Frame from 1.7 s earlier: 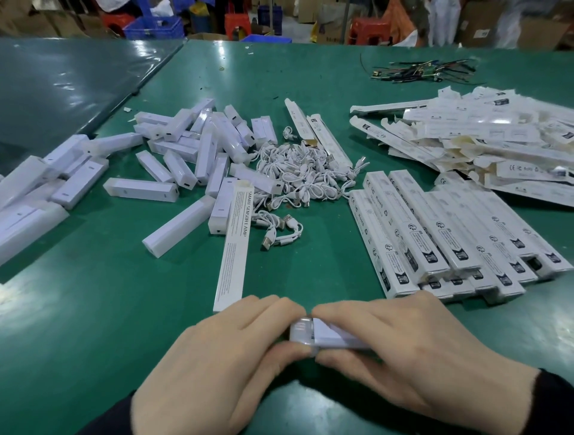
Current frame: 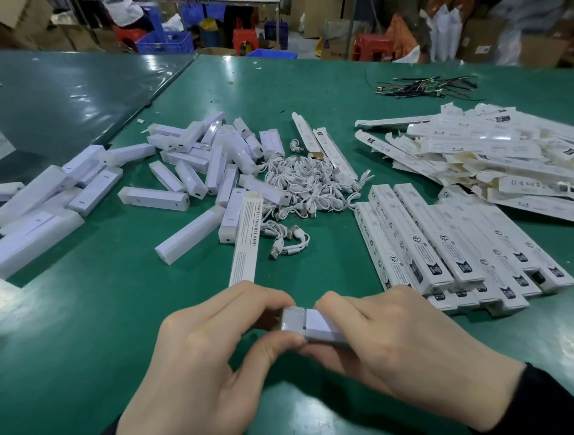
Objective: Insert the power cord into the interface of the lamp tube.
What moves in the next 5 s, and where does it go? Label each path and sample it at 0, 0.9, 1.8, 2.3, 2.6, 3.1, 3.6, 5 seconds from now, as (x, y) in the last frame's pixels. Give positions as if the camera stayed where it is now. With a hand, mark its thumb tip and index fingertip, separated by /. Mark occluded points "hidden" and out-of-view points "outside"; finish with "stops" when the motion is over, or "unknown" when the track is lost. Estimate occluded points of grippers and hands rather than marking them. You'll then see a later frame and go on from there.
white lamp tube with translucent end cap: (318, 326) (301, 334) (309, 319) (314, 322) (314, 333) hidden hidden (344, 244)
long white printed lamp box: (246, 244) (246, 244) (246, 244) (246, 244) (246, 244) (246, 244) (246, 244) (273, 266)
left hand: (304, 329)/(301, 314) (310, 347)/(305, 331) (306, 333)/(302, 330) (316, 342)/(310, 327) (326, 358)/(305, 339) unknown
right hand: (301, 327)/(341, 329) (288, 348)/(319, 340) (267, 329)/(333, 317) (273, 344)/(334, 320) (290, 327)/(329, 330) unknown

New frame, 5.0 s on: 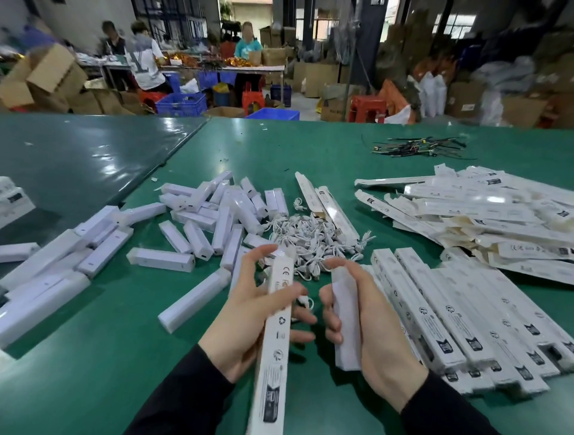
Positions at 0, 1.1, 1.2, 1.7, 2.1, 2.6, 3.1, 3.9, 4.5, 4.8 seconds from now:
white lamp tube with translucent end cap: (346, 318) (378, 316) (380, 313) (363, 279) (356, 270) (357, 272) (361, 258) (345, 270) (350, 276) (337, 280)
long white printed lamp box: (274, 345) (256, 373) (258, 372) (298, 374) (262, 379) (255, 384) (257, 382) (263, 384) (262, 391) (257, 386)
left hand: (306, 291)/(291, 250) (317, 305)/(326, 269) (294, 307)/(323, 273) (314, 335)/(316, 298) (315, 331)/(312, 288) (296, 302)/(314, 299) (320, 310)/(328, 309) (319, 336)/(341, 298) (308, 349)/(321, 301) (307, 367)/(340, 289)
right hand: (342, 261)/(319, 262) (354, 258)/(343, 275) (359, 255)/(354, 276) (395, 242)/(372, 258) (393, 240)/(374, 256) (386, 240)/(379, 258) (402, 236)/(398, 247) (372, 245)/(345, 232) (369, 250)/(351, 240) (346, 260)/(316, 253)

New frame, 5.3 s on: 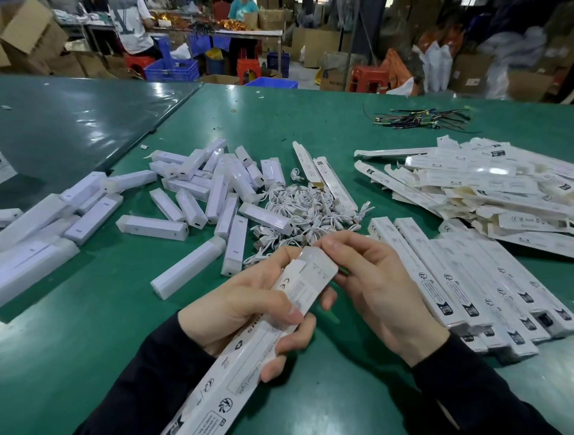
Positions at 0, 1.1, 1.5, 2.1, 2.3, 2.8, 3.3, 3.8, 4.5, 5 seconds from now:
long white printed lamp box: (253, 345) (248, 340) (300, 263) (231, 266) (236, 291) (258, 305) (263, 305) (261, 309) (253, 308) (284, 250)
coiled white USB cable: hidden hidden hidden (297, 274) (299, 281) (300, 252) (307, 266) (303, 279) (317, 251) (349, 226)
left hand: (304, 323)/(337, 259) (316, 255)/(319, 256) (314, 275)/(331, 227) (261, 214)/(244, 218) (273, 229)/(257, 238) (290, 259)/(278, 249) (297, 260)/(287, 251) (304, 281)/(285, 255) (262, 228)/(267, 247) (296, 271)/(296, 224)
right hand: (325, 248)/(312, 254) (316, 271)/(312, 271) (317, 273)/(317, 252) (313, 267)/(305, 250) (290, 283)/(290, 272) (305, 253)/(304, 253) (292, 271)/(296, 236) (301, 260)/(296, 255) (309, 254)/(310, 266) (343, 232)/(340, 214)

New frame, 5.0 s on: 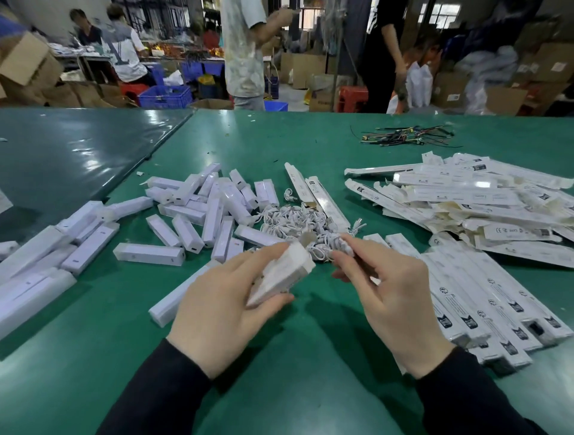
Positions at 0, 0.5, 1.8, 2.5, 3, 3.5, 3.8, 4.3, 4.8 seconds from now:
long white printed lamp box: (280, 274) (287, 280) (286, 296) (271, 359) (269, 359) (265, 358) (265, 362) stops
coiled white USB cable: (341, 248) (329, 251) (313, 268) hidden hidden hidden hidden hidden hidden
left hand: (292, 294)/(290, 248) (300, 295)/(318, 245) (299, 311)/(302, 247) (319, 318)/(318, 267) (314, 291)/(319, 272) (300, 287)/(307, 270) (316, 291)/(313, 294) (309, 295)/(305, 273) (310, 298)/(306, 277)
right hand: (336, 254)/(332, 236) (328, 259)/(313, 259) (317, 274)/(308, 269) (313, 279)/(309, 276) (313, 270)/(302, 283) (308, 281)/(302, 276) (328, 258)/(321, 261) (309, 277)/(297, 283) (310, 282)/(297, 283)

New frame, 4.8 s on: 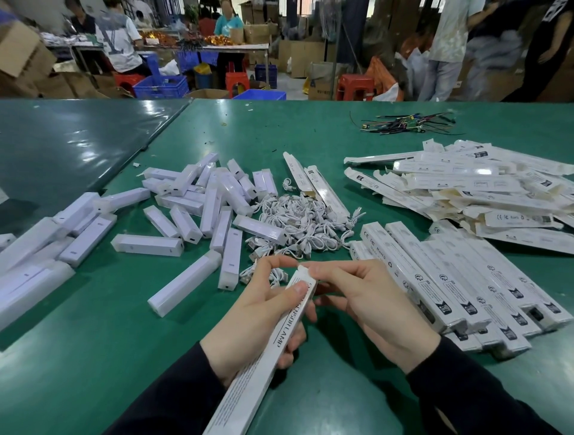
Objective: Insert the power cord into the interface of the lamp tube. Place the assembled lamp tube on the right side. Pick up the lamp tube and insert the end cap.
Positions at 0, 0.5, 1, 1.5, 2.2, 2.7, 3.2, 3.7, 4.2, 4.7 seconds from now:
long white printed lamp box: (264, 352) (259, 342) (246, 310) (230, 291) (457, 260) (450, 265) stops
long white printed lamp box: (387, 191) (387, 191) (387, 191) (387, 191) (387, 191) (387, 191) (375, 189) (220, 174) (198, 262) (261, 308)
left hand: (308, 287)/(304, 266) (286, 250)/(307, 241) (221, 235)/(242, 236) (211, 229)/(203, 219) (191, 233)/(194, 227) (204, 247)/(213, 246) (209, 248)/(218, 251) (225, 221)/(229, 206) (207, 250)/(231, 225) (302, 271)/(285, 250)
right hand: (308, 271)/(295, 272) (290, 279)/(284, 252) (236, 399)/(224, 300) (243, 343)/(232, 307) (468, 275)/(481, 296) (406, 193)/(405, 183) (403, 206)/(424, 203) (285, 211)/(270, 221) (248, 290)/(223, 297) (298, 248)/(312, 215)

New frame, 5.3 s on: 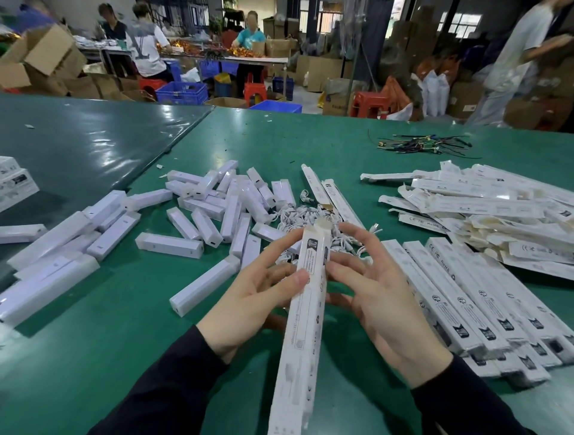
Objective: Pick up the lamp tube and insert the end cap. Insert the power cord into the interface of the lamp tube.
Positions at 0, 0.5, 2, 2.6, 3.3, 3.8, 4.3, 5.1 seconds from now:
long white printed lamp box: (301, 327) (297, 339) (253, 236) (247, 287) (240, 283) (242, 288) (256, 306) (290, 323)
white lamp tube with translucent end cap: (272, 234) (272, 234) (272, 234) (283, 243) (304, 230) (274, 270) (332, 248) (353, 208)
left hand: (309, 279)/(311, 232) (318, 292)/(317, 253) (208, 216)/(259, 232) (237, 223)/(272, 243) (233, 223)/(265, 242) (274, 259)/(281, 256) (292, 295)/(306, 284) (319, 298)/(314, 272)
right hand: (323, 264)/(328, 227) (316, 269)/(314, 259) (281, 299)/(298, 275) (302, 261)/(295, 276) (313, 264)/(317, 238) (303, 257)/(296, 251) (373, 219)/(359, 218) (381, 220)/(370, 212)

